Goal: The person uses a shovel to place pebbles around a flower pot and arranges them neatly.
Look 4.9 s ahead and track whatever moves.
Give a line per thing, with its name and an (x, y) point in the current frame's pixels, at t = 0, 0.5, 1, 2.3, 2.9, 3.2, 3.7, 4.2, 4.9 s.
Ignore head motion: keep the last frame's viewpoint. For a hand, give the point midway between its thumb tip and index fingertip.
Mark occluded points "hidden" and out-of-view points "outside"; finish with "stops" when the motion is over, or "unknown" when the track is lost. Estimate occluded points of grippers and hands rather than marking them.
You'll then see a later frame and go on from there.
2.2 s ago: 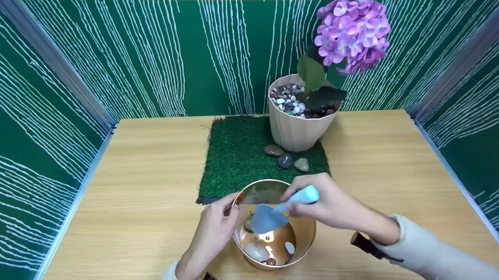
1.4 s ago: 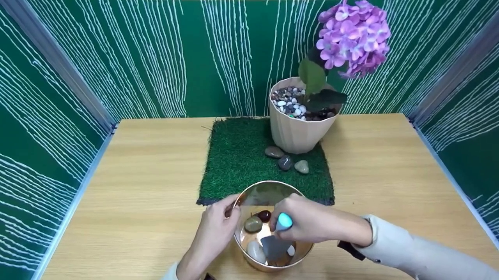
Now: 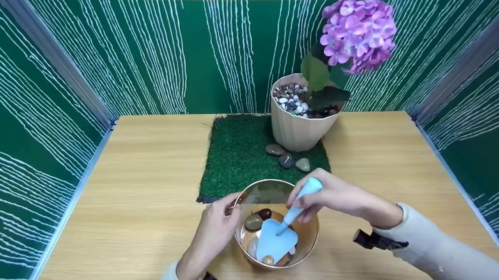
light blue plastic shovel: (286, 224) (291, 221) (292, 217) (306, 197) (314, 188) (320, 185) (336, 171) (349, 156) (348, 157)
small round orange-brown pebble: (268, 260) (268, 258) (268, 251) (278, 219) (300, 199) (307, 195) (321, 179) (334, 159) (331, 158)
right hand: (302, 203) (309, 195) (312, 191) (331, 173) (341, 165) (346, 162) (365, 151) (379, 142) (374, 146)

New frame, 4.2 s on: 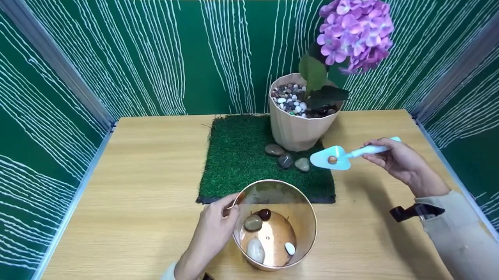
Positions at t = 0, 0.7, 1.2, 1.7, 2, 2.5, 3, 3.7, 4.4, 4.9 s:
light blue plastic shovel: (349, 156) (348, 156) (345, 156) (349, 155) (357, 148) (350, 148) (321, 174) (288, 198) (276, 207) (271, 213)
small round orange-brown pebble: (332, 159) (329, 158) (316, 158) (310, 156) stops
right hand: (378, 141) (373, 145) (369, 144) (373, 144) (385, 136) (385, 132) (354, 154) (311, 180) (293, 195) (282, 206)

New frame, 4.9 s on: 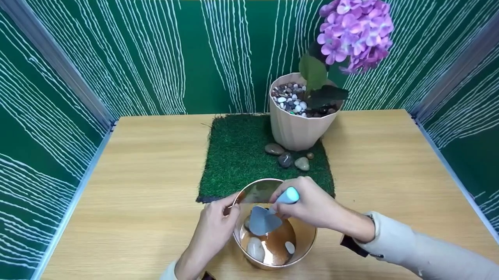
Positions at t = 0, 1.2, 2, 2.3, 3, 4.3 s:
light blue plastic shovel: (271, 212) (268, 221) (272, 220) (270, 223) (269, 234) (272, 229)
right hand: (282, 205) (276, 215) (281, 213) (277, 216) (276, 224) (282, 216)

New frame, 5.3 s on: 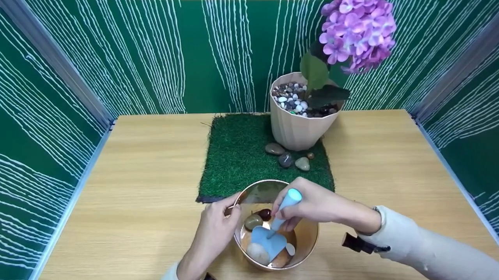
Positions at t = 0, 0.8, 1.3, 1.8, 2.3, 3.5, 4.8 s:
light blue plastic shovel: (273, 229) (280, 225) (284, 223) (288, 218) (296, 211) (313, 184) (303, 154)
large pale gray oval pebble: (258, 254) (261, 249) (262, 247) (264, 240) (272, 229) (286, 195) (277, 154)
right hand: (285, 215) (298, 203) (303, 202) (311, 195) (320, 188) (340, 163) (332, 141)

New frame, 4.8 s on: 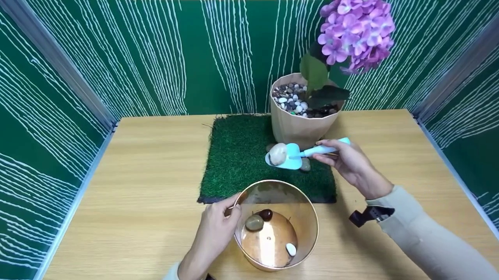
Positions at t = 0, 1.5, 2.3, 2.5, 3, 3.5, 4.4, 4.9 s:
light blue plastic shovel: (303, 154) (286, 150) (284, 150) (283, 149) (284, 150) (284, 150) (284, 148) (290, 151)
large pale gray oval pebble: (278, 154) (266, 143) (265, 142) (264, 141) (265, 142) (265, 141) (266, 135) (266, 135)
right hand: (332, 141) (311, 144) (309, 142) (309, 142) (308, 143) (309, 142) (310, 140) (319, 142)

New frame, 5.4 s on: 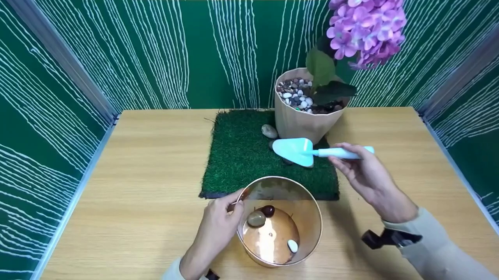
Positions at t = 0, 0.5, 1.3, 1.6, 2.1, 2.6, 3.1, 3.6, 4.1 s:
light blue plastic shovel: (315, 152) (316, 165) (292, 200) (287, 211) (285, 220) (286, 221) (289, 226) (289, 239) (286, 235)
small white oval pebble: (292, 246) (292, 246) (292, 246) (292, 246) (292, 246) (292, 246) (293, 247) (287, 259) (279, 260)
right hand: (352, 143) (354, 149) (309, 192) (297, 205) (294, 214) (293, 218) (296, 224) (297, 234) (295, 226)

